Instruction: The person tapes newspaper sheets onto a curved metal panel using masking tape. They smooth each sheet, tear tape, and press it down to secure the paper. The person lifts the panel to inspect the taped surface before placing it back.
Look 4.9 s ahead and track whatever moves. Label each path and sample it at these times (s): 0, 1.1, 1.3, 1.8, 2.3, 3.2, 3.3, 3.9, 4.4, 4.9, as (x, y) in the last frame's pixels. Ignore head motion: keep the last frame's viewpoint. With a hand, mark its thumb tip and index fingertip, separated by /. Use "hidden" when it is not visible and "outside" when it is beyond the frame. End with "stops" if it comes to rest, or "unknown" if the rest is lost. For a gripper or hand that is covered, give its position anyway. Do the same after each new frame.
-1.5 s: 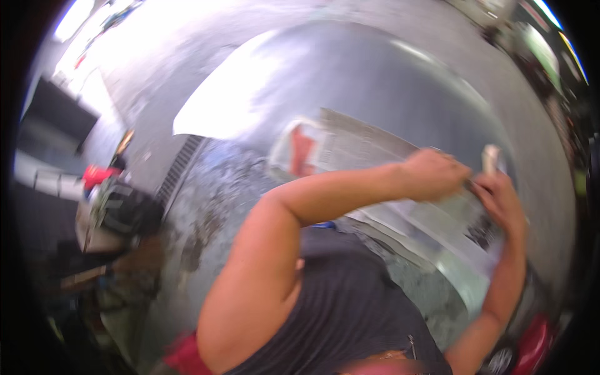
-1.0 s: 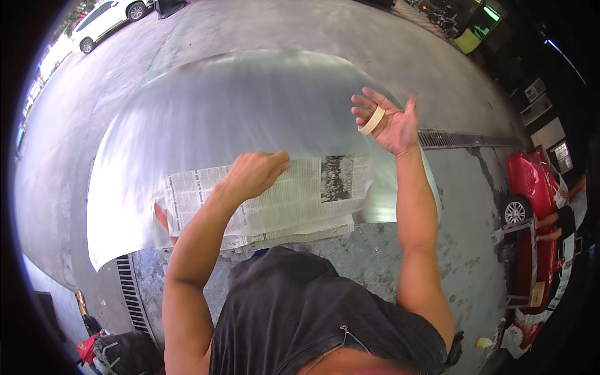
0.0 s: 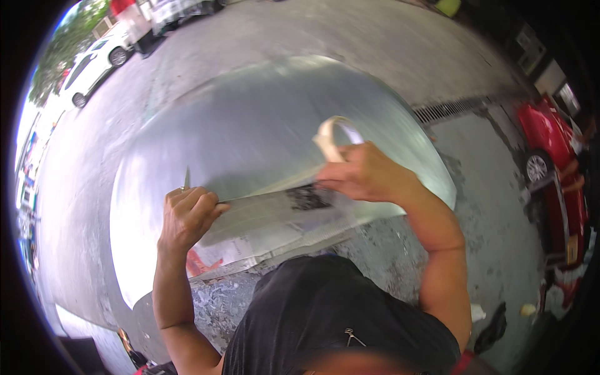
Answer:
masking tape roll: (338, 139) (386, 96) (411, 105) (286, 106) (361, 51) (305, 30) (308, 25) (264, 113) (351, 56) (201, 62)
newspaper sheet with dark photo: (267, 216) (297, 194) (302, 194) (243, 229) (196, 244) (220, 214) (245, 198) (265, 236) (231, 219) (251, 134)
left hand: (230, 204)/(206, 208) (304, 172)/(296, 162) (291, 172)/(278, 172) (235, 193)/(220, 190) (168, 215)/(160, 208) (147, 238)/(142, 239) (127, 242)/(125, 246) (257, 200)/(248, 192) (191, 209)/(187, 202) (259, 185)/(247, 178)
right hand: (323, 193)/(322, 179) (387, 148)/(393, 144) (401, 145)/(406, 141) (287, 181)/(283, 174) (338, 91)/(333, 83) (340, 87)/(337, 81) (325, 98)/(326, 92) (281, 164)/(275, 161) (356, 95)/(357, 94) (171, 17)/(183, 9)

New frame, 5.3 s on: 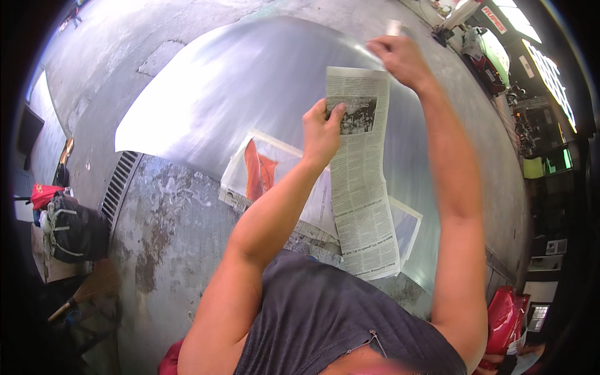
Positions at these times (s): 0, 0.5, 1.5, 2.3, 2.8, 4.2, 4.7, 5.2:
masking tape roll: (397, 30) (405, 86) (396, 110) (423, 109) (365, 88) (358, 88) (369, 93) (368, 93)
newspaper sheet with dark photo: (359, 173) (373, 172) (372, 179) (391, 164) (352, 175) stops
left hand: (347, 104)/(342, 101) (358, 107)/(334, 96) (343, 97)/(336, 90) (312, 108)/(302, 104) (290, 118)/(283, 116) (288, 119)/(287, 129) (288, 119)/(284, 130) (291, 125)/(287, 137)
right hand: (367, 48)/(369, 52) (383, 96)/(382, 98) (363, 129)/(365, 119) (409, 120)/(409, 107) (345, 99)/(330, 89) (338, 103)/(321, 94) (323, 90)/(343, 80) (321, 90)/(342, 79)

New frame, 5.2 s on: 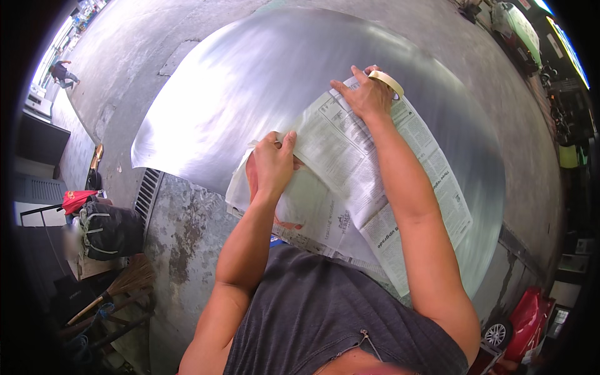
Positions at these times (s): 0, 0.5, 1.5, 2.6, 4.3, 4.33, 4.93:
masking tape roll: (386, 84) (398, 90) (410, 108) (420, 119) (431, 230) stops
newspaper sheet with dark photo: (370, 178) (374, 181) (374, 187) (363, 164) (368, 158) stops
left hand: (296, 132)/(294, 144) (319, 155)/(321, 156) (338, 186)/(339, 184) (331, 174)/(329, 175) (342, 228)/(330, 214) (342, 228)/(331, 214) (346, 225)/(334, 210)
right hand: (331, 86)/(356, 70) (342, 93)/(367, 75) (358, 107)/(383, 89) (372, 109)/(390, 96) (388, 219)/(407, 197) (387, 221)/(406, 198) (384, 227)/(406, 198)

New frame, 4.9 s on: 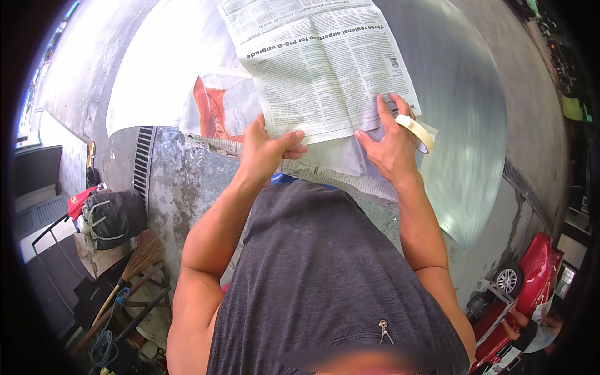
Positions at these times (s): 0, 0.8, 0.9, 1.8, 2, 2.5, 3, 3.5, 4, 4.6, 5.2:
masking tape roll: (415, 133) (427, 98) (400, 71) (393, 72) (393, 72) (391, 63) (394, 67) (382, 37) (384, 37) (383, 38) (373, 17)
newspaper sheet with dark photo: (321, 54) (318, 50) (317, 50) (316, 46) (318, 46) (316, 48) (317, 52) (317, 52) (316, 51) (318, 48) (291, 59)
left hand: (305, 130)/(293, 119) (292, 114)/(290, 119) (287, 109)/(289, 119) (281, 104)/(281, 115) (278, 96)/(276, 111) (256, 65)/(250, 79) (255, 64)/(247, 80) (247, 42)/(242, 55) (248, 39)/(242, 50) stops
right hand: (359, 133)/(380, 98) (365, 83)/(385, 60) (348, 63)/(369, 42) (334, 69)/(363, 43) (334, 71)/(362, 44) (337, 57)/(363, 35) (339, 62)/(364, 39) (323, 37)/(353, 16) (322, 39)/(354, 16) (322, 39)/(354, 16) (314, 16)/outside

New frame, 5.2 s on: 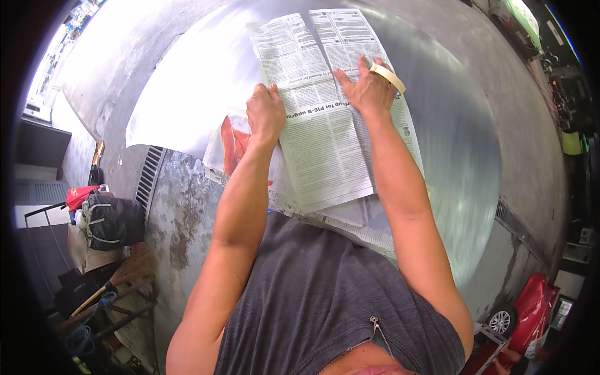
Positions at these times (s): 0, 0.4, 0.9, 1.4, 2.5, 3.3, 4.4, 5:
masking tape roll: (387, 79) (388, 77) (414, 84) (450, 162) (377, 124) (406, 134) (410, 137) (378, 81)
newspaper sheet with dark photo: (311, 112) (301, 117) (261, 116) (265, 96) (288, 76) (291, 87) (293, 91) (289, 88)
narrow torn newspaper strip: (366, 70) (370, 91) (359, 89) (389, 102) (423, 107) stops
left hand: (273, 85)/(269, 95) (264, 93)/(261, 102) (220, 96)/(219, 104) (229, 74)/(226, 78) (260, 91)/(257, 79) (230, 96)/(232, 93) (249, 112)/(257, 103) (278, 113)/(265, 97)
right hand: (336, 73)/(365, 58) (336, 72)/(364, 57) (367, 77)/(377, 65) (418, 147)/(427, 149) (335, 140)/(339, 116) (380, 151)/(382, 148) (381, 153)/(390, 159) (329, 92)/(337, 72)

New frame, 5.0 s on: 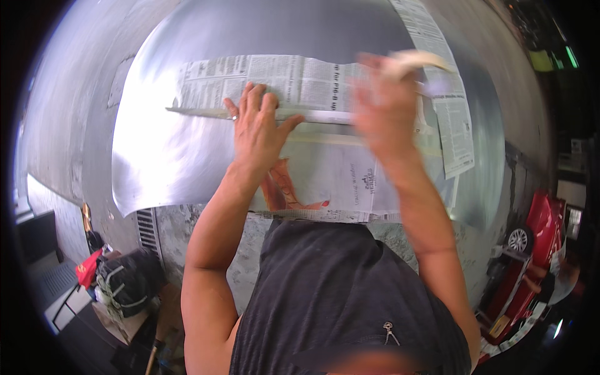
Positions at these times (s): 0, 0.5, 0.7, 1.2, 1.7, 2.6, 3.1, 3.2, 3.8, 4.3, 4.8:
masking tape roll: (418, 71) (464, 112) (419, 72) (355, 67) (357, 69) (357, 71) (358, 70) (358, 70) (417, 119) (406, 113) (454, 136)
newspaper sheet with dark photo: (300, 86) (307, 92) (284, 85) (286, 85) (282, 83) (277, 81) (280, 79) (279, 77) (300, 87) (324, 101) (349, 177)
left hand: (296, 118)/(274, 104) (295, 118)/(271, 106) (298, 116)/(272, 98) (234, 106)/(228, 102) (159, 91)/(144, 93) (219, 143)/(201, 101) (204, 127)/(200, 97) (184, 113)/(176, 93) (191, 117)/(199, 104) (142, 64)/(146, 69) (220, 123)/(219, 127)
right hand: (362, 87)/(369, 64) (434, 106)/(432, 84) (378, 80)/(374, 53) (311, 88)/(312, 57) (314, 88)/(314, 60) (314, 89)/(314, 63) (315, 89)/(314, 63) (314, 89)/(313, 63) (385, 144)/(379, 132) (371, 136)/(370, 119) (440, 162)/(438, 158)

